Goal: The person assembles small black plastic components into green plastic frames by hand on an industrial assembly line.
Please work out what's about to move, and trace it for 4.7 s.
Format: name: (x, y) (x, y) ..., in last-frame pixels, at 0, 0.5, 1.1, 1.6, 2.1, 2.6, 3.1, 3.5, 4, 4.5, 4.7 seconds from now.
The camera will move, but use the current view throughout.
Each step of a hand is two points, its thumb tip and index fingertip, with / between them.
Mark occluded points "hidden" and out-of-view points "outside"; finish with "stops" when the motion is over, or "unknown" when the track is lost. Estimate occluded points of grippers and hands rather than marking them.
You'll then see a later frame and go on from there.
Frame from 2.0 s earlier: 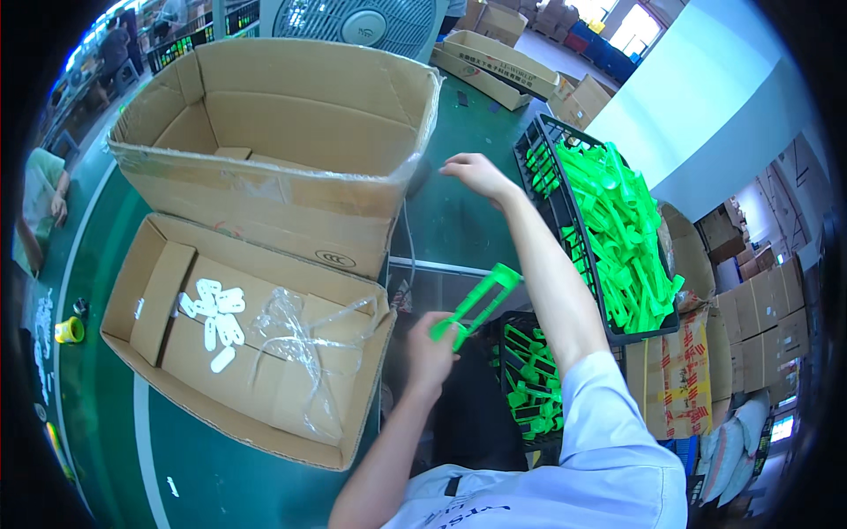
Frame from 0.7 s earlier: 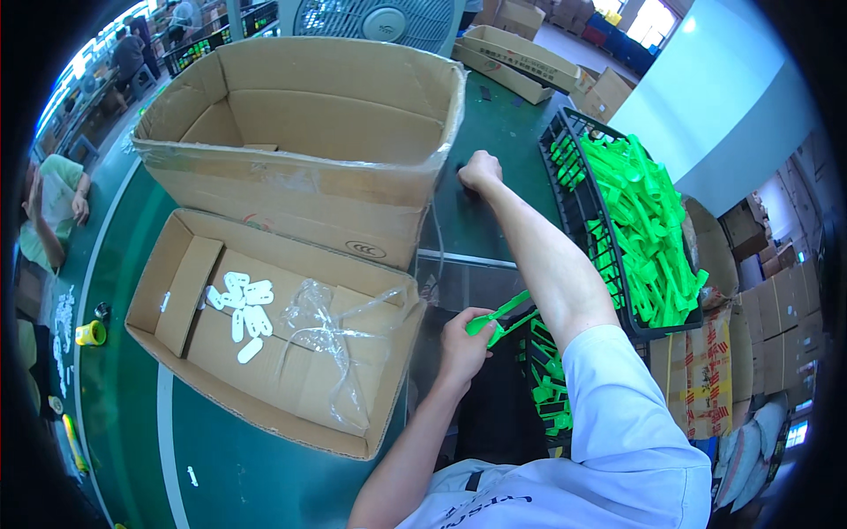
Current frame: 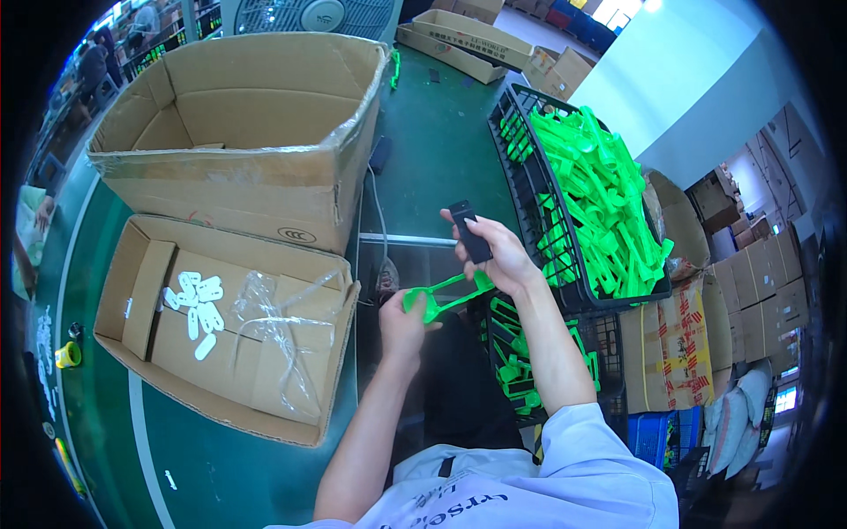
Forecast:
green plastic frame: (447, 294) (433, 280) (416, 272) (410, 267) (433, 285) (452, 290) (455, 290) (454, 285) (456, 295) (467, 297) (468, 300)
black rectangular panel: (470, 231) (464, 290) (455, 289) (449, 293) (466, 285) (463, 289) (460, 296) (457, 294) (460, 292) (471, 295) (472, 298)
left hand: (424, 293)/(424, 291) (426, 286)/(423, 279) (424, 289)/(412, 273) (422, 292)/(406, 273) (418, 289)/(425, 286) (432, 302)/(433, 290) (432, 302)/(434, 293) (432, 300)/(432, 294) (428, 305)/(428, 298) (439, 303)/(437, 296) (453, 306)/(443, 303)
right hand: (470, 219)/(447, 217) (469, 294)/(465, 281) (455, 275)/(461, 262) (465, 280)/(467, 260) (486, 273)/(494, 265) (473, 285)/(483, 274) (473, 291)/(484, 281) (472, 285)/(484, 277) (480, 276)/(486, 267) (493, 285)/(507, 284) (494, 290)/(517, 293)

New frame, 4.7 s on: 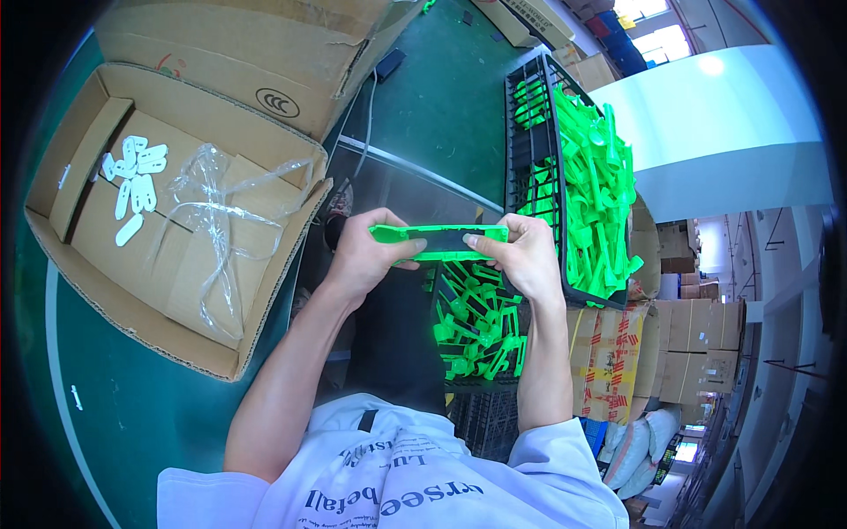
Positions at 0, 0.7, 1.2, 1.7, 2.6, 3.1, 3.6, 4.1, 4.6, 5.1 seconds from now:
green plastic frame: (439, 242) (441, 250) (495, 313) hidden hidden hidden hidden hidden hidden hidden
green plastic frame: hidden hidden hidden hidden (611, 232) (447, 228) (415, 216) (416, 225) stops
left hand: (425, 243)/(413, 236) (427, 247)/(415, 247) (443, 280)/(411, 223) (431, 260)/(407, 226) (430, 252)/(411, 228) (391, 197)/(419, 222) (393, 223)/(397, 226) stops
right hand: (472, 240)/(494, 252) (463, 268)/(489, 235) (546, 261)/(559, 246) (552, 260)/(559, 250) (608, 230)/(601, 243) (467, 251)/(456, 244) (397, 62)/(403, 67) (378, 61)/(388, 70) (388, 61)/(405, 70) (385, 61)/(394, 64)

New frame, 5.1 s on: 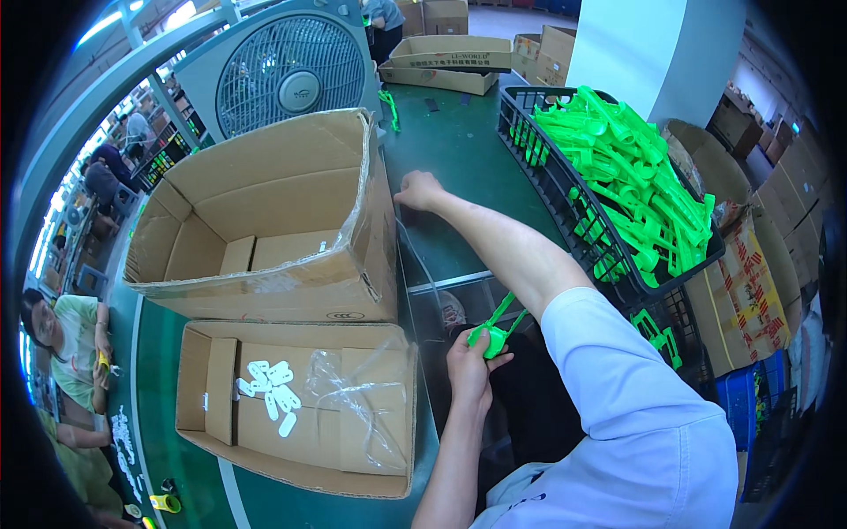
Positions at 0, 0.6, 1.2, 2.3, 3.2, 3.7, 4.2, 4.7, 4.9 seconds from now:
right hand: (398, 198)/(406, 194) (412, 194)/(416, 199) stops

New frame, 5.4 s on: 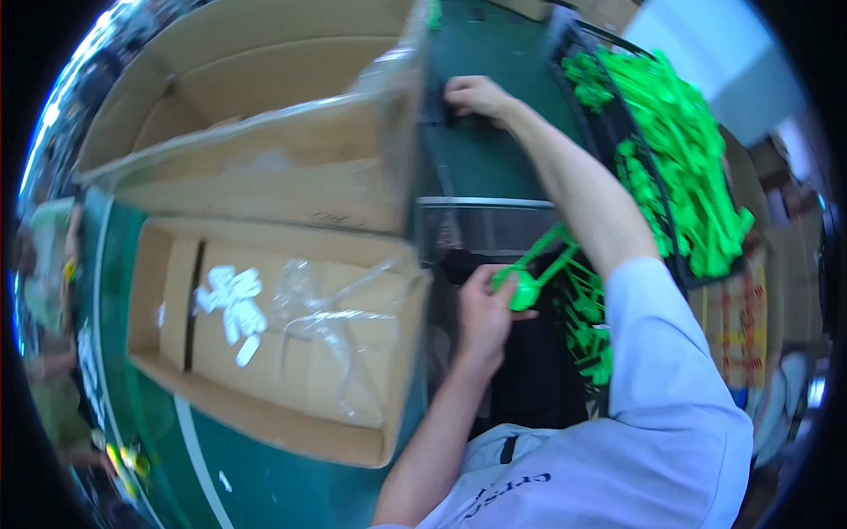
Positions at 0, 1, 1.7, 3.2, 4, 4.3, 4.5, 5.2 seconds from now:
black rectangular panel: (450, 112) (474, 115) (489, 101) (551, 246) (545, 245) (546, 246) (551, 248) (550, 259)
left hand: (521, 271)/(525, 271) (530, 271)/(533, 269) (528, 276)/(533, 275) (514, 268)/(513, 255) (515, 267)/(521, 259) (513, 268)/(519, 259) stops
right hand: (452, 97)/(449, 98) (493, 99)/(496, 79) (506, 105)/(506, 92) (563, 254)/(561, 244) (567, 229)/(579, 219) (563, 231)/(574, 228) (573, 229)/(585, 223) (562, 250)/(579, 245)

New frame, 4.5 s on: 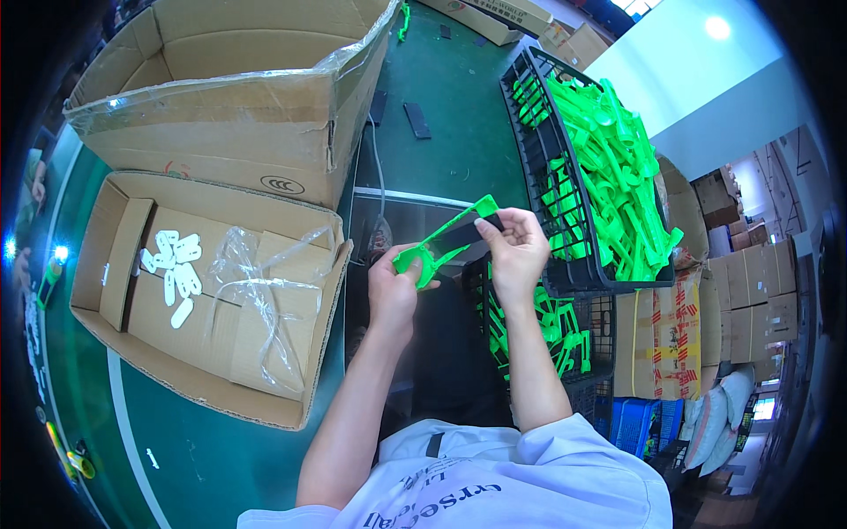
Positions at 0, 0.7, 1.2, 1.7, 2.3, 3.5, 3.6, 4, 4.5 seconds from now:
green plastic frame: (446, 242) (447, 243) (445, 244) (440, 257) (464, 274) (477, 286) (497, 301) hidden hidden
black rectangular panel: (457, 238) (452, 243) (451, 240) (447, 253) (472, 274) (489, 283) (506, 297) hidden hidden
left hand: (418, 256)/(425, 247) (422, 258)/(425, 246) (421, 258)/(425, 246) (414, 265)/(422, 252) (450, 277)/(441, 275) (463, 289)/(455, 286) (470, 312)/(462, 285) (461, 301)/(442, 266) (456, 302)/(442, 273)
right hand: (478, 221)/(490, 216) (464, 235)/(479, 230) (463, 229)/(479, 227) (475, 241)/(483, 234) (497, 271)/(527, 271) (508, 304)/(518, 261) (530, 315)/(537, 278) (598, 253)/(606, 246) (579, 256)/(585, 257)

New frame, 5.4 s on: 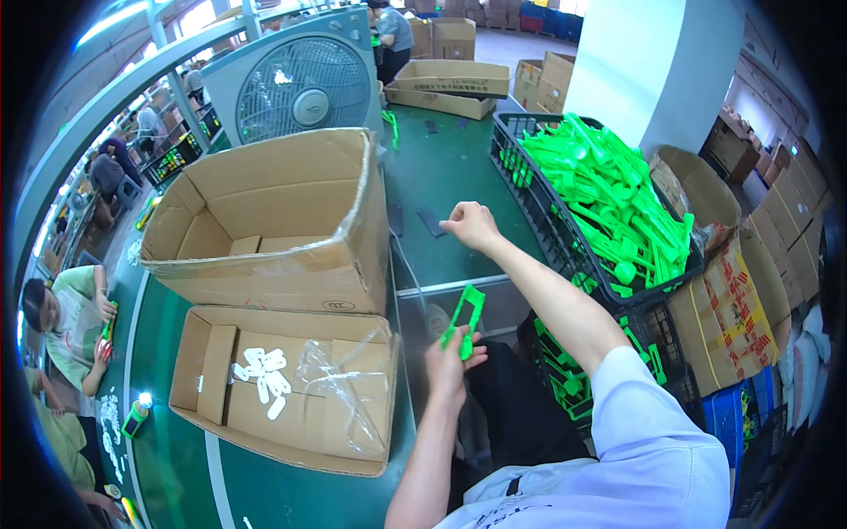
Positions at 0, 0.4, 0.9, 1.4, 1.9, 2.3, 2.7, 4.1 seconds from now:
green plastic frame: (463, 321) (472, 322) (472, 319) (471, 322) (475, 314) (481, 318) (481, 319) (500, 340)
black rectangular panel: (431, 221) (429, 217) (431, 216) (438, 217) (497, 287) (492, 311) (488, 312) (506, 338)
left hand: (456, 330)/(467, 328) (468, 330)/(477, 328) (468, 328)/(478, 324) (469, 329)/(477, 327) (472, 328)/(475, 321) (468, 330)/(477, 328) (471, 332)/(477, 333) (492, 346)/(483, 351)
right hand: (442, 226)/(454, 224) (425, 231)/(439, 215) (428, 228)/(442, 209) (434, 219)/(443, 216) (492, 289)/(497, 261) (499, 300)/(510, 287) (499, 299)/(510, 291) (524, 330)/(553, 322)

